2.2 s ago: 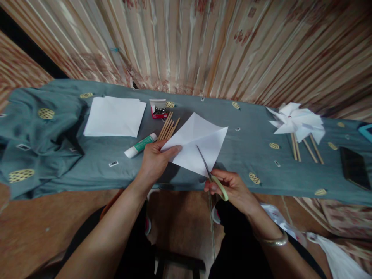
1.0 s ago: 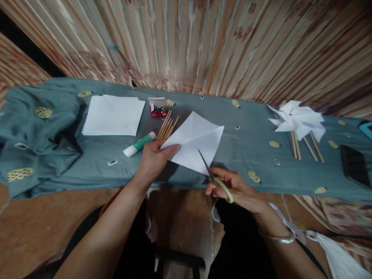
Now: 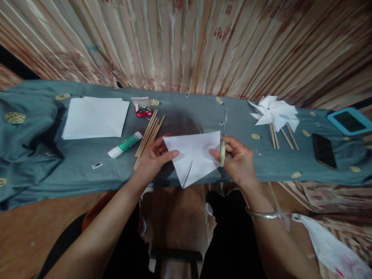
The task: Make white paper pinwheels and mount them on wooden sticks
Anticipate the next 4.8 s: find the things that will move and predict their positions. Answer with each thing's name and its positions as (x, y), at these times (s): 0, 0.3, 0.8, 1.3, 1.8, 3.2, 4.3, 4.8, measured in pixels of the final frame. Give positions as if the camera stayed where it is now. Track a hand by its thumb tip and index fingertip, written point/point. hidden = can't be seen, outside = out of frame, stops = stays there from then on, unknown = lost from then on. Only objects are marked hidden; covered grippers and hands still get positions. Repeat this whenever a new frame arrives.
white paper square with diagonal creases: (193, 153) (193, 138) (180, 137) (150, 122) (158, 124) (164, 126) stops
scissors with light green handles: (223, 141) (219, 136) (204, 144) (189, 175) (191, 171) stops
left hand: (180, 154)/(175, 139) (200, 170)/(191, 147) (175, 144)/(172, 143) (158, 133)/(150, 125) (166, 135)/(158, 125) (170, 140)/(162, 130) stops
right hand: (209, 151)/(214, 141) (205, 145)/(212, 136) (192, 150)/(195, 148) (182, 190)/(184, 182) (181, 181)/(183, 178) (185, 179)/(184, 176) stops

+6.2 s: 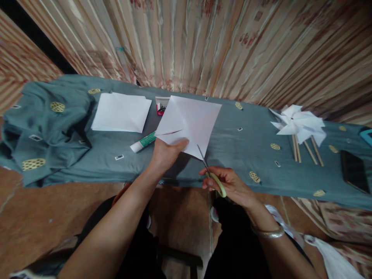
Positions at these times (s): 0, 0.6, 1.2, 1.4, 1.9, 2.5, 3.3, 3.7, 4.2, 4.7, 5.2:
white paper square with diagonal creases: (187, 126) (187, 126) (189, 129) (190, 130) (194, 133) (194, 132) (196, 135) (198, 136) (199, 137) (197, 136) (189, 132)
scissors with light green handles: (209, 171) (209, 171) (211, 171) (211, 171) (212, 172) (212, 172) (212, 172) (212, 171) (212, 171) (211, 170) (223, 173)
left hand: (190, 139)/(182, 128) (190, 139)/(183, 129) (192, 142)/(186, 133) (192, 142)/(186, 132) (196, 146)/(189, 136) (195, 145)/(189, 132) (197, 149)/(189, 137) (199, 151)/(192, 137) (200, 151)/(192, 139) (200, 150)/(193, 138) (191, 145)/(184, 134)
right hand: (204, 182)/(199, 177) (204, 183)/(201, 177) (205, 182)/(201, 176) (205, 184)/(202, 176) (205, 182)/(202, 176) (206, 183)/(202, 177) (206, 183)/(202, 177) (205, 182)/(202, 176) (206, 182)/(201, 175) (205, 181)/(202, 175) (221, 182)/(214, 181)

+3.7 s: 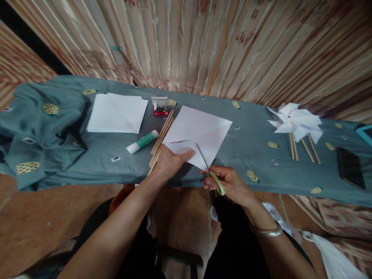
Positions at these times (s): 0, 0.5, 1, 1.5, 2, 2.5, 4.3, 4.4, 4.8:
white paper square with diagonal creases: (195, 136) (195, 138) (194, 137) (186, 132) (204, 153) (205, 156) (211, 148) (206, 144) (207, 135)
scissors with light green handles: (209, 171) (209, 171) (208, 171) (220, 173) (249, 145) (239, 144) (240, 137) (240, 137) (241, 133)
left hand: (196, 151)/(189, 138) (196, 152)/(189, 140) (197, 151)/(189, 138) (188, 145)/(181, 134) (194, 161)/(191, 152) (200, 164)/(195, 156) (189, 158)/(182, 161) (183, 150)/(185, 151) (201, 160)/(199, 155)
right hand: (202, 182)/(199, 176) (203, 183)/(198, 175) (201, 182)/(199, 176) (218, 182)/(211, 181) (247, 149)/(232, 149) (224, 155)/(225, 148) (224, 141)/(225, 140) (224, 139)/(226, 139) (225, 133)/(228, 134)

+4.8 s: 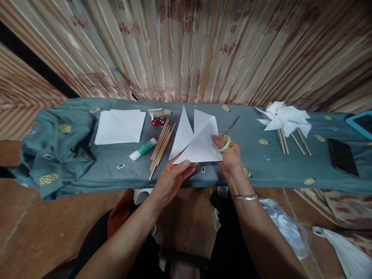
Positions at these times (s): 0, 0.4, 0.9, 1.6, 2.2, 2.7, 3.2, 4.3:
white paper square with diagonal creases: (196, 139) (197, 135) (191, 137) (181, 133) (184, 135) (183, 136) stops
scissors with light green handles: (226, 135) (227, 135) (221, 137) (210, 173) (210, 173) (210, 174) (208, 174) (207, 174)
left hand: (191, 160)/(191, 156) (197, 154)/(196, 158) (193, 146)/(187, 142) (180, 145)/(176, 137) (183, 146)/(179, 138) (182, 146)/(179, 140) (180, 146)/(178, 140) (188, 154)/(180, 142)
right hand: (212, 136)/(216, 136) (212, 135)/(217, 135) (211, 138)/(210, 140) (210, 184)/(200, 179) (209, 183)/(200, 180) (209, 186)/(201, 181) (206, 189)/(200, 181) (203, 190)/(199, 181)

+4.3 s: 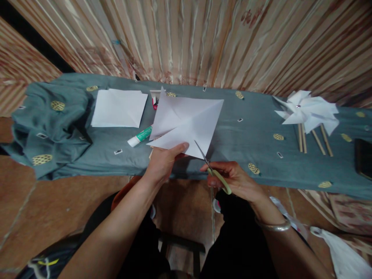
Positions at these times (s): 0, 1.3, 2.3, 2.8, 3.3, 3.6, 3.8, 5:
white paper square with diagonal creases: (186, 125) (191, 130) (193, 132) (193, 134) (184, 128) (189, 134) (199, 140) (200, 138)
scissors with light green handles: (211, 168) (211, 167) (212, 167) (212, 167) (220, 171) (260, 142) (258, 137) (235, 136)
left hand: (191, 144)/(183, 129) (197, 148)/(186, 136) (197, 151)/(191, 139) (198, 152)/(190, 146) (189, 144)/(182, 134) (191, 151)/(188, 141) (197, 159)/(196, 150) (201, 144)/(195, 137)
right hand: (205, 185)/(201, 174) (203, 183)/(199, 173) (205, 185)/(204, 176) (203, 184)/(206, 177) (217, 186)/(211, 178) (243, 149)/(241, 142) (239, 142)/(242, 134) (215, 142)/(220, 134)

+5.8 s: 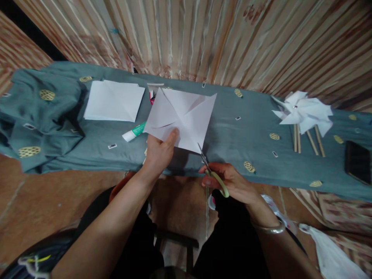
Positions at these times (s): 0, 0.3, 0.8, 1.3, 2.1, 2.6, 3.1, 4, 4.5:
white paper square with diagonal creases: (181, 119) (183, 122) (184, 123) (184, 123) (182, 122) (187, 126) (185, 126) (192, 131) (192, 132)
left hand: (181, 127)/(175, 119) (182, 130)/(177, 120) (183, 131)/(178, 124) (182, 131)/(177, 125) (180, 131)/(175, 125) (184, 134)/(179, 123) (183, 134)/(179, 125) (188, 140)/(184, 129) (187, 141)/(185, 134)

